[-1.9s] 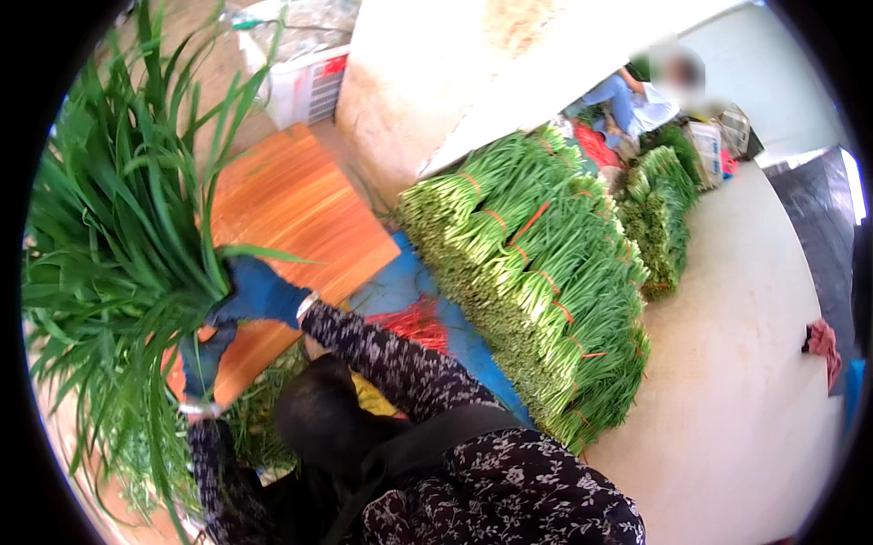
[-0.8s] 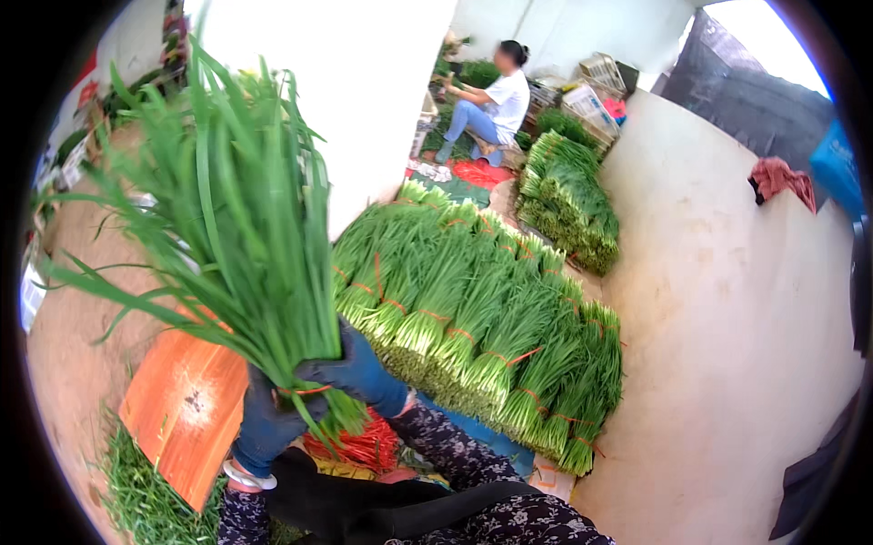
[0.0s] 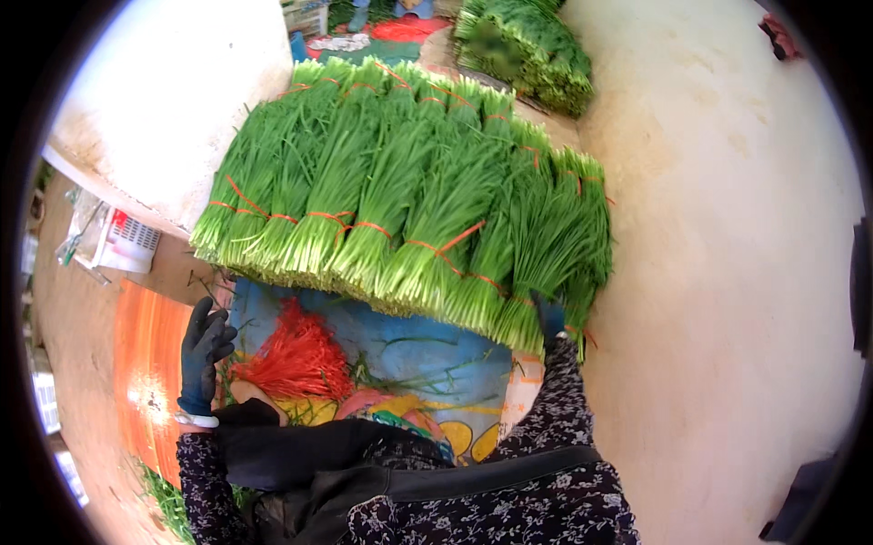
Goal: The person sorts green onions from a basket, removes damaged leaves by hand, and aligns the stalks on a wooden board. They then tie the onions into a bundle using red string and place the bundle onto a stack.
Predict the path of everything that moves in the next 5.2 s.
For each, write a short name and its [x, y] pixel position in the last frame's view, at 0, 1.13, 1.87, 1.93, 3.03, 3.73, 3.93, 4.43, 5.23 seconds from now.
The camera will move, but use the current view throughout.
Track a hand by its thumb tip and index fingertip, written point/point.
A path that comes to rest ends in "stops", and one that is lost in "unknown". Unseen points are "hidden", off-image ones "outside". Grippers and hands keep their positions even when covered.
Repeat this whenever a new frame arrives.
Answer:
green onion bundle tied with red string: [548, 248] [330, 286] [330, 286] [330, 286] [330, 286] [330, 286] hidden hidden hidden
single red string: hidden hidden hidden hidden [291, 309] [206, 391] [163, 399] [144, 388] hidden
left hand: [208, 333]/[202, 307] [202, 458]/[184, 440] [204, 472]/[190, 457] [205, 472]/[191, 457] [203, 468]/[195, 456] [207, 467]/[188, 453] [199, 474]/[173, 458] outside outside
right hand: [522, 303]/[537, 284] [281, 346]/[289, 349] [278, 343]/[278, 339] [274, 341]/[274, 341] [279, 326]/[285, 321] [171, 357]/[174, 360] [136, 381]/[137, 379] [257, 471]/[259, 465] [197, 535]/[188, 539]

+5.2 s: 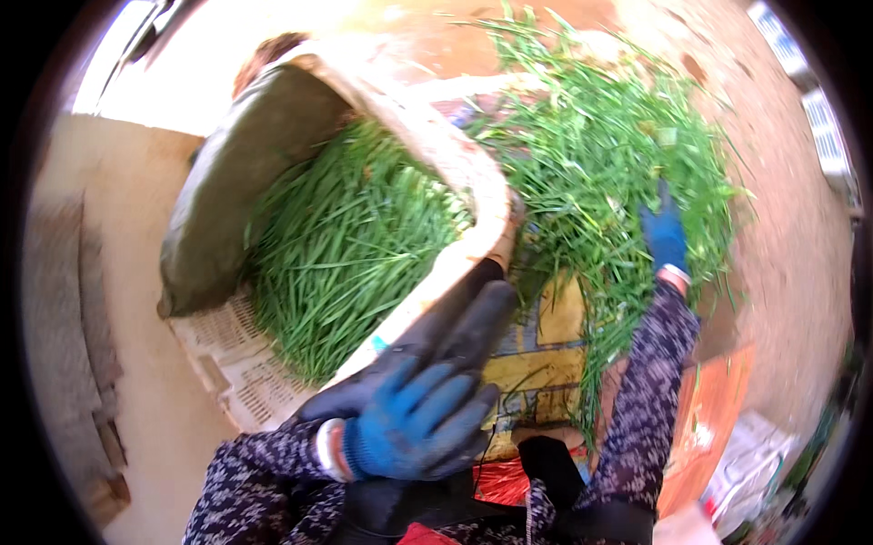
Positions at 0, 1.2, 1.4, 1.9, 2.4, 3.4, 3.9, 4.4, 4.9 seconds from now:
loose bunch of green onions: hidden [346, 187] [348, 183] [335, 192] [344, 239] [300, 238] [265, 263] [516, 316] [701, 466]
left hand: [478, 435]/[486, 392] [347, 200]/[329, 168] [349, 199]/[332, 163] [342, 211]/[329, 198] [371, 278]/[352, 242] [291, 283]/[260, 233] [273, 313]/[317, 296] [405, 468]/[471, 420] [539, 509]/[592, 484]
right hand: [642, 204]/[659, 180] [468, 209]/[481, 161] [468, 209]/[482, 160] [354, 199]/[386, 161] [348, 183]/[364, 153] [354, 156]/[362, 140] [268, 416]/[240, 392] outside/[590, 487] [636, 533]/[679, 496]

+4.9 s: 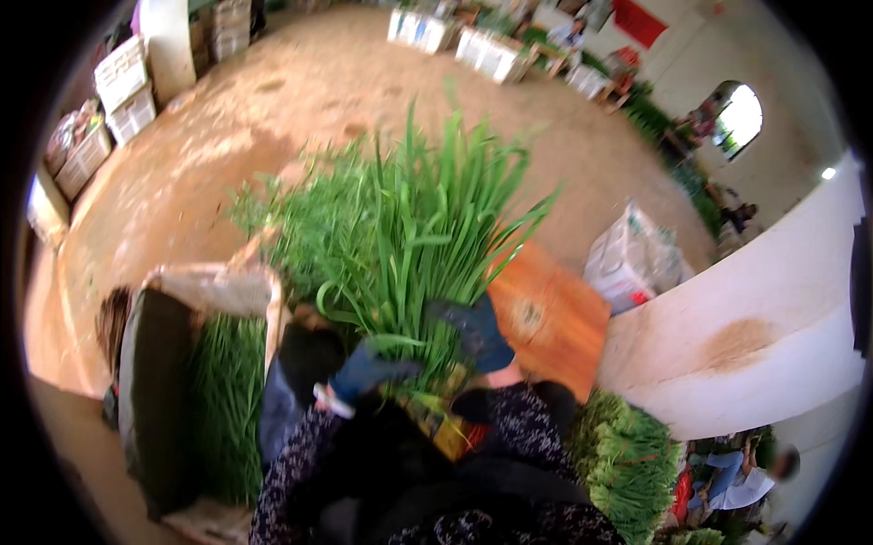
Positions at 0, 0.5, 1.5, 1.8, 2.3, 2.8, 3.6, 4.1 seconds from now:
loose bunch of green onions: [423, 259] [427, 347] [392, 371] [372, 336] [331, 413] [332, 425] [355, 430] [363, 427]
left hand: [412, 374]/[418, 336] [393, 382]/[394, 377] [382, 369]/[405, 377] [353, 408]/[376, 406] [302, 489]/[314, 483] [315, 486]/[322, 469] [336, 495]/[334, 464] [337, 495]/[333, 461]
right hand: [443, 309]/[440, 279] [402, 377]/[405, 363] [387, 413]/[379, 394] [431, 383]/[396, 380] [416, 311]/[402, 315] [395, 327]/[395, 313] [404, 343]/[410, 338] [399, 339]/[404, 332]

